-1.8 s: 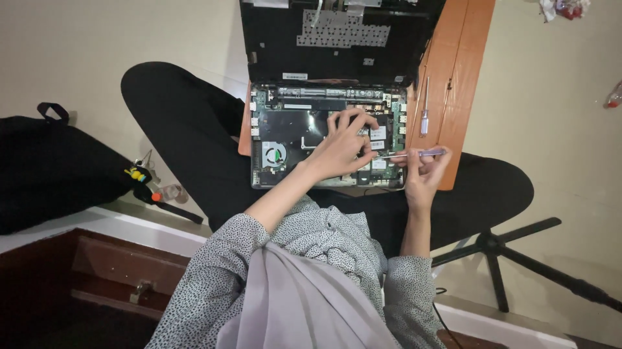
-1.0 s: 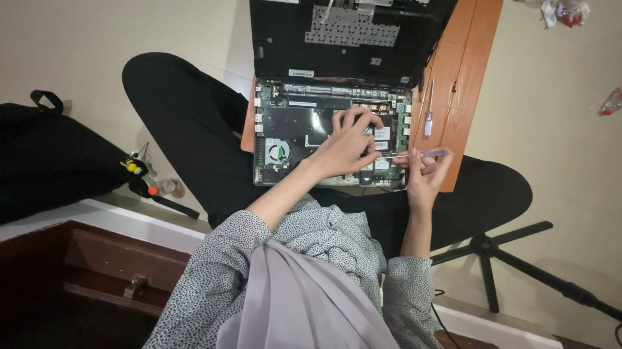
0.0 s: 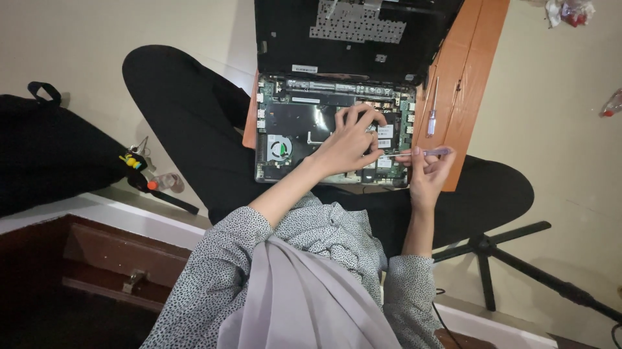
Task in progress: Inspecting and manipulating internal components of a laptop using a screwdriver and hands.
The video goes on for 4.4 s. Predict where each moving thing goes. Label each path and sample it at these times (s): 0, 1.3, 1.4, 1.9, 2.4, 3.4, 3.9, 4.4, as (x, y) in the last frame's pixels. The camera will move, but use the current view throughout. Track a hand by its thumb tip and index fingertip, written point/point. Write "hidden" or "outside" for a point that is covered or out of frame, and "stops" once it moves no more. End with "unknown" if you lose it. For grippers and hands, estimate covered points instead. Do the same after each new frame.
left hand: (381, 152)/(365, 152) (382, 155)/(376, 135) (384, 156)/(377, 136) (372, 153)/(375, 145) (365, 140)/(366, 132) (371, 165)/(367, 160) (374, 159)/(371, 160) (378, 154)/(373, 154)

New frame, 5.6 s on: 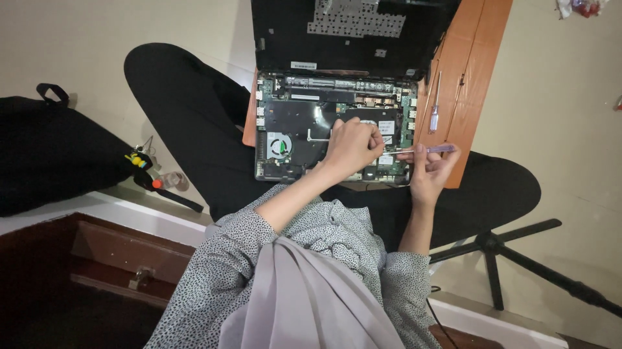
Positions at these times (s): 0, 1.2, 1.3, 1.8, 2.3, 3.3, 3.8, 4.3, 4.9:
screwdriver with translucent purple handle: (421, 150) (421, 151) (421, 150) (421, 151) (428, 154) (413, 162) stops
right hand: (421, 146)/(441, 143) (421, 146)/(441, 143) (421, 146)/(442, 142) (421, 147)/(443, 145) (435, 148)/(439, 148) (407, 149)/(420, 151) (404, 152)/(414, 153) (404, 151)/(409, 153) (410, 157)/(419, 160)

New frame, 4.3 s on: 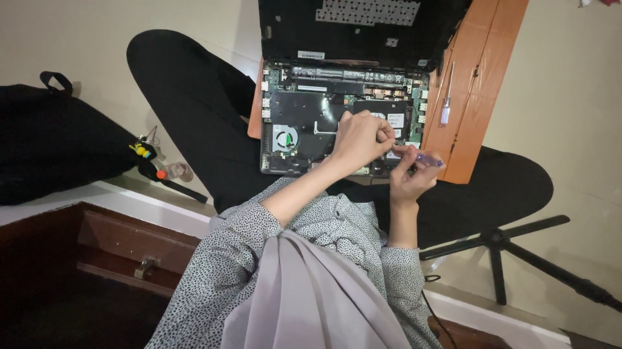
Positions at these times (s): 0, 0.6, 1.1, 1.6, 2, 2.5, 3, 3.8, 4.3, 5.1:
screwdriver with translucent purple handle: (418, 157) (422, 159) (423, 159) (426, 159) (431, 158) (411, 152) (397, 167) (395, 167) (394, 163) (421, 167)
right hand: (414, 144)/(420, 147) (421, 151)/(429, 155) (422, 150)/(428, 154) (426, 150)/(434, 154) (434, 148)/(443, 149) (412, 151)/(407, 149) (397, 165)/(395, 146) (395, 166)/(393, 148) (395, 164)/(391, 148) (427, 176)/(424, 151)

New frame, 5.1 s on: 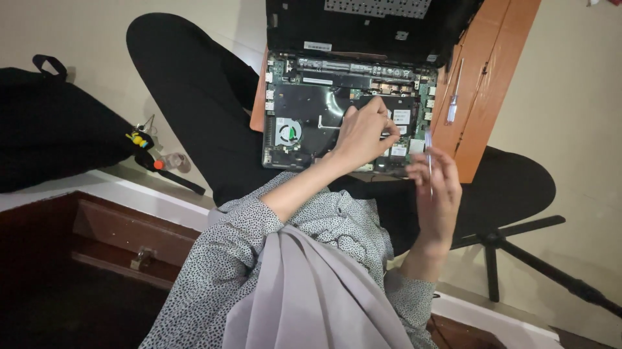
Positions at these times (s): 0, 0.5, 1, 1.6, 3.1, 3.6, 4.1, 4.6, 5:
screwdriver with translucent purple handle: (430, 165) (418, 144) (407, 147) (400, 146) (446, 151) (449, 152) stops
left hand: (394, 138)/(393, 137) (394, 138)/(390, 139) (387, 147)/(392, 141) (392, 151)/(392, 139) (389, 148)/(391, 140) (393, 145)/(391, 137) (394, 144)/(391, 137) (391, 142)/(390, 137) (381, 138)/(387, 134)
right hand: (435, 174)/(432, 149) (407, 143)/(411, 142) (405, 142)/(404, 143) (399, 141)/(399, 138) (435, 146)/(435, 145) stops

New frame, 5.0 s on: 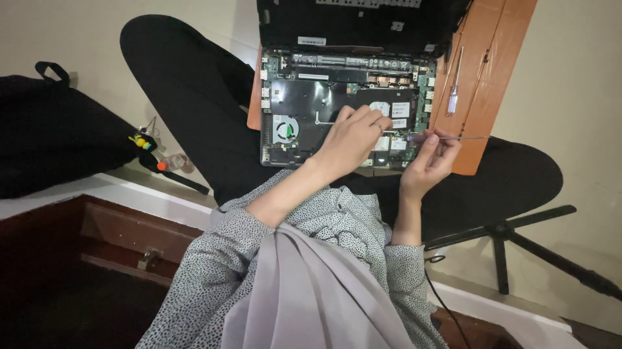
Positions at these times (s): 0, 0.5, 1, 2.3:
left hand: (379, 131)/(384, 126) (374, 125)/(377, 116) (368, 127)/(372, 119) (353, 132)/(370, 120)

